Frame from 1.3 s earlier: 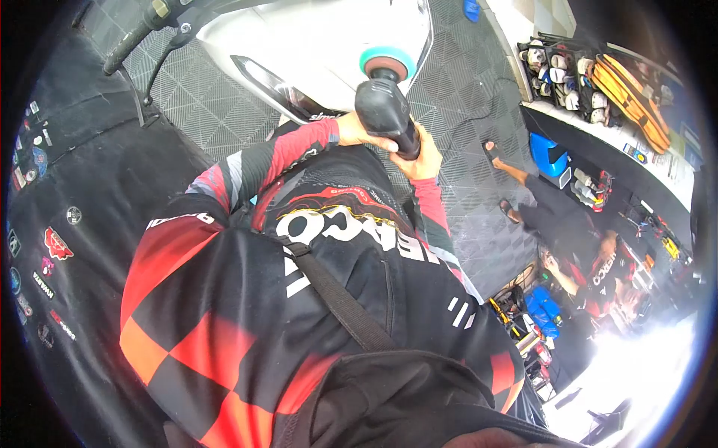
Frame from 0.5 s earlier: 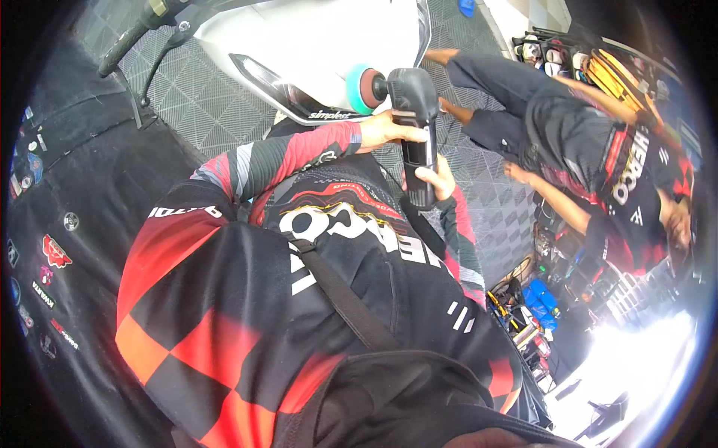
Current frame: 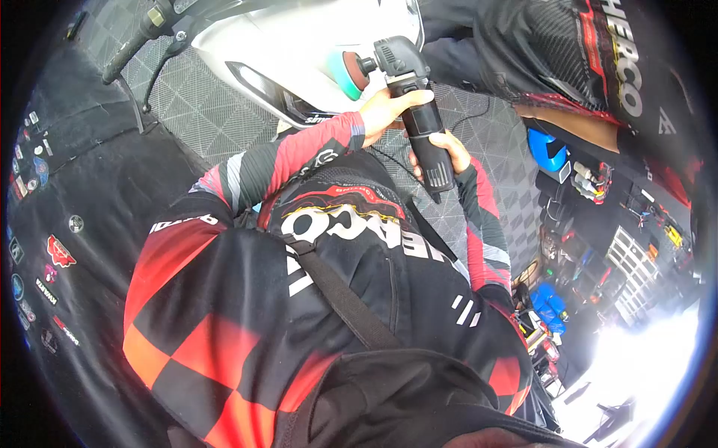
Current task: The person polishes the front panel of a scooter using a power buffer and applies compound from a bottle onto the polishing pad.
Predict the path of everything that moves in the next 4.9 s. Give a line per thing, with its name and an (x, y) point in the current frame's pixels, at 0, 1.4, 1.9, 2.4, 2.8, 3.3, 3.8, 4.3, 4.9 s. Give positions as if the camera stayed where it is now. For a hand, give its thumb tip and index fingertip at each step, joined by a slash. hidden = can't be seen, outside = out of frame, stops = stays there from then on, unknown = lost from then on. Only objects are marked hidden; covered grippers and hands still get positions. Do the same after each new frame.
black power buffer with green pad: (411, 96) (406, 150) (393, 141) (398, 137) (405, 141) (391, 97) (399, 114) (386, 126) (370, 110)
left hand: (430, 92)/(427, 92) (425, 152)/(418, 151) (411, 146)/(408, 147) (418, 143)/(412, 140) (422, 151)/(420, 149) (400, 133)/(406, 117) (396, 146)/(408, 137) (380, 159)/(395, 149) (365, 149)/(382, 136)
right hand: (432, 132)/(411, 132) (404, 178)/(389, 177) (387, 177)/(378, 172) (397, 175)/(385, 174) (399, 181)/(387, 180) (368, 148)/(389, 128) (373, 154)/(394, 139) (364, 165)/(387, 148) (345, 150)/(372, 133)

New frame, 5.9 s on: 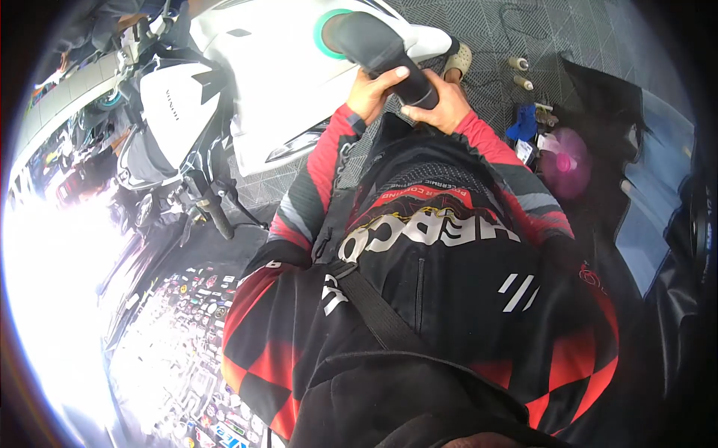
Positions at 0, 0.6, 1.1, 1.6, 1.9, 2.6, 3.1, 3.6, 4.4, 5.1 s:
black power buffer with green pad: (377, 52) (287, 81) (291, 83) (316, 75) (350, 106) (386, 92) (279, 156) (398, 79) (302, 134) (304, 142)
left hand: (405, 69)/(406, 53) (317, 80)/(323, 68) (324, 89)/(310, 51) (354, 85)/(342, 54) (381, 129)/(370, 92) (414, 119)/(408, 89) (294, 155)/(303, 130) (425, 96)/(424, 78) (338, 152)/(328, 109) (339, 158)/(329, 112)
right hand: (407, 108)/(416, 75) (366, 111)/(358, 73) (362, 86)/(339, 42) (381, 96)/(361, 53) (407, 130)/(390, 87) (426, 144)/(427, 104) (338, 176)/(334, 131) (441, 137)/(442, 102) (366, 154)/(355, 107) (367, 157)/(357, 113)

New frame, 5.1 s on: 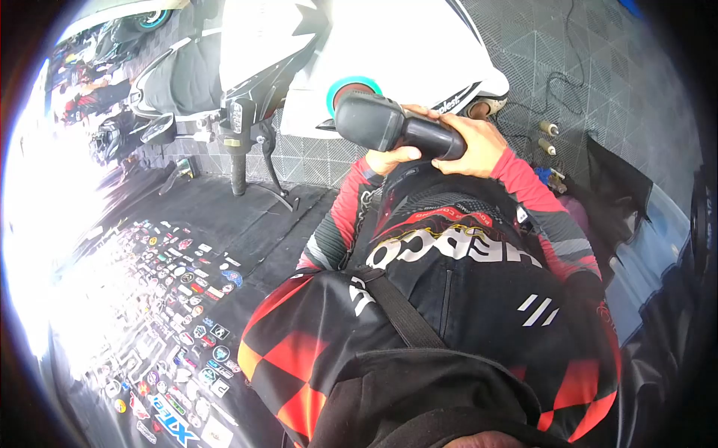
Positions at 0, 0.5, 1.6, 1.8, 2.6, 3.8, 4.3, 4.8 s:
black power buffer with green pad: (384, 123) (368, 124) (398, 114) (410, 111) (436, 117) (456, 114) (461, 116) (456, 120)
left hand: (421, 151)/(424, 105) (405, 151)/(410, 107) (432, 148)/(440, 108) (445, 147)/(453, 112) (473, 147)/(478, 119) (490, 151)/(496, 124) stops
right hand: (437, 162)/(439, 118) (424, 164)/(430, 123) (445, 162)/(450, 117) (455, 161)/(460, 117) (473, 166)/(479, 128) (486, 165)/(492, 129) stops

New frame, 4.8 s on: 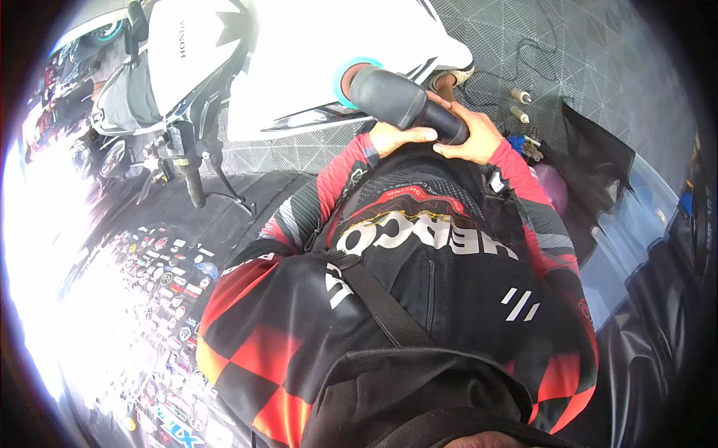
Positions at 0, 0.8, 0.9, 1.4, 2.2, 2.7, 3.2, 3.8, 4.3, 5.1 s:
black power buffer with green pad: (396, 101) (374, 100) (388, 100) (402, 95) (436, 89) (440, 87) (445, 89) (372, 105) (414, 92) (363, 110)
left hand: (436, 131)/(443, 101) (417, 131)/(427, 99) (428, 131)/(438, 101) (439, 131)/(448, 108) (459, 123)/(464, 103) (462, 123)/(466, 105) (466, 125)/(470, 106) (412, 131)/(421, 100) (444, 132)/(447, 103) (398, 142)/(405, 100)
right hand: (436, 145)/(443, 110) (418, 146)/(427, 110) (427, 146)/(435, 111) (433, 151)/(442, 111) (451, 148)/(459, 110) (452, 147)/(462, 109) (455, 148)/(463, 112) (417, 146)/(420, 103) (436, 149)/(443, 109) (409, 154)/(414, 112)

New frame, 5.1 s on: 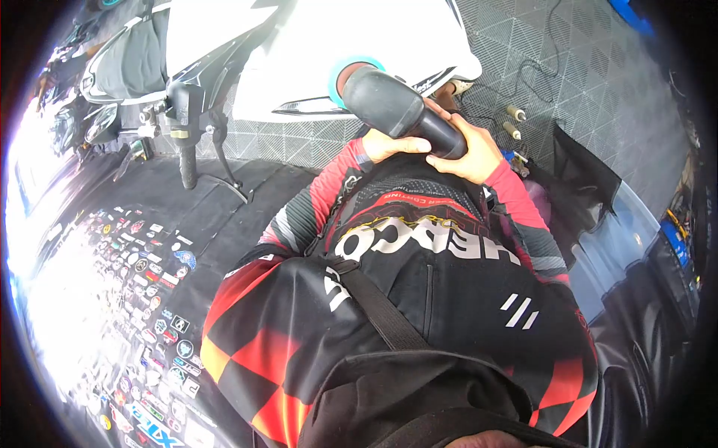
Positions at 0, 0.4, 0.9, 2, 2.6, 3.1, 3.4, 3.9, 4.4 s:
black power buffer with green pad: (392, 106) (392, 103) (394, 97) (356, 93) (350, 91) (375, 91) (345, 89) (462, 95) (388, 98)
left hand: (427, 146)/(438, 105) (425, 140)/(438, 94) (414, 137)/(425, 103) (388, 140)/(389, 119) (401, 134)/(399, 120) (401, 126)/(403, 110) (377, 125)/(375, 115) (476, 141)/(491, 121) (416, 143)/(431, 105)
right hand: (430, 158)/(438, 117) (435, 147)/(447, 104) (440, 139)/(453, 97) (417, 129)/(422, 81) (412, 124)/(414, 77) (426, 129)/(429, 81) (405, 128)/(409, 77) (470, 157)/(486, 124) (423, 150)/(429, 100)

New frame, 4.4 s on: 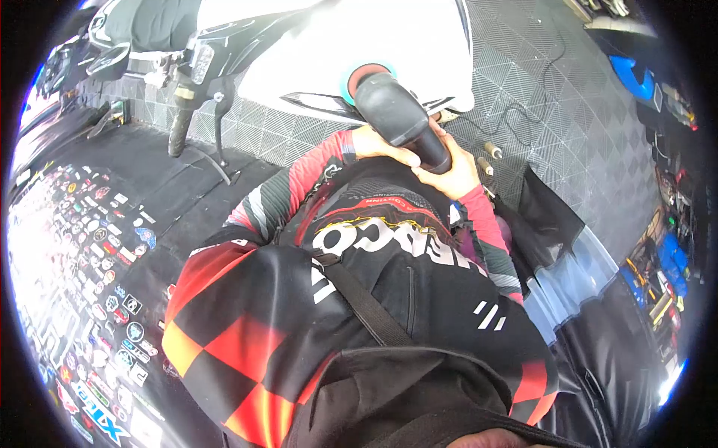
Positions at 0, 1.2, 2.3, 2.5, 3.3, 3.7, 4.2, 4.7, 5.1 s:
black power buffer with green pad: (395, 113) (412, 114) (364, 93) (342, 87) (409, 129) (337, 130) (451, 130) (423, 106) (374, 91)
left hand: (413, 159)/(433, 128) (433, 163)/(453, 133) (393, 131)/(403, 107) (376, 112)/(391, 98) (424, 175)/(441, 148) (363, 164)/(388, 120) (468, 173)/(476, 153) (449, 148)/(453, 135) (401, 135)/(411, 115)
right hand: (416, 167)/(431, 123) (435, 170)/(447, 127) (398, 162)/(403, 114) (385, 157)/(394, 103) (420, 186)/(436, 148) (380, 183)/(393, 137) (455, 186)/(463, 156) (441, 173)/(442, 148) (403, 162)/(405, 125)

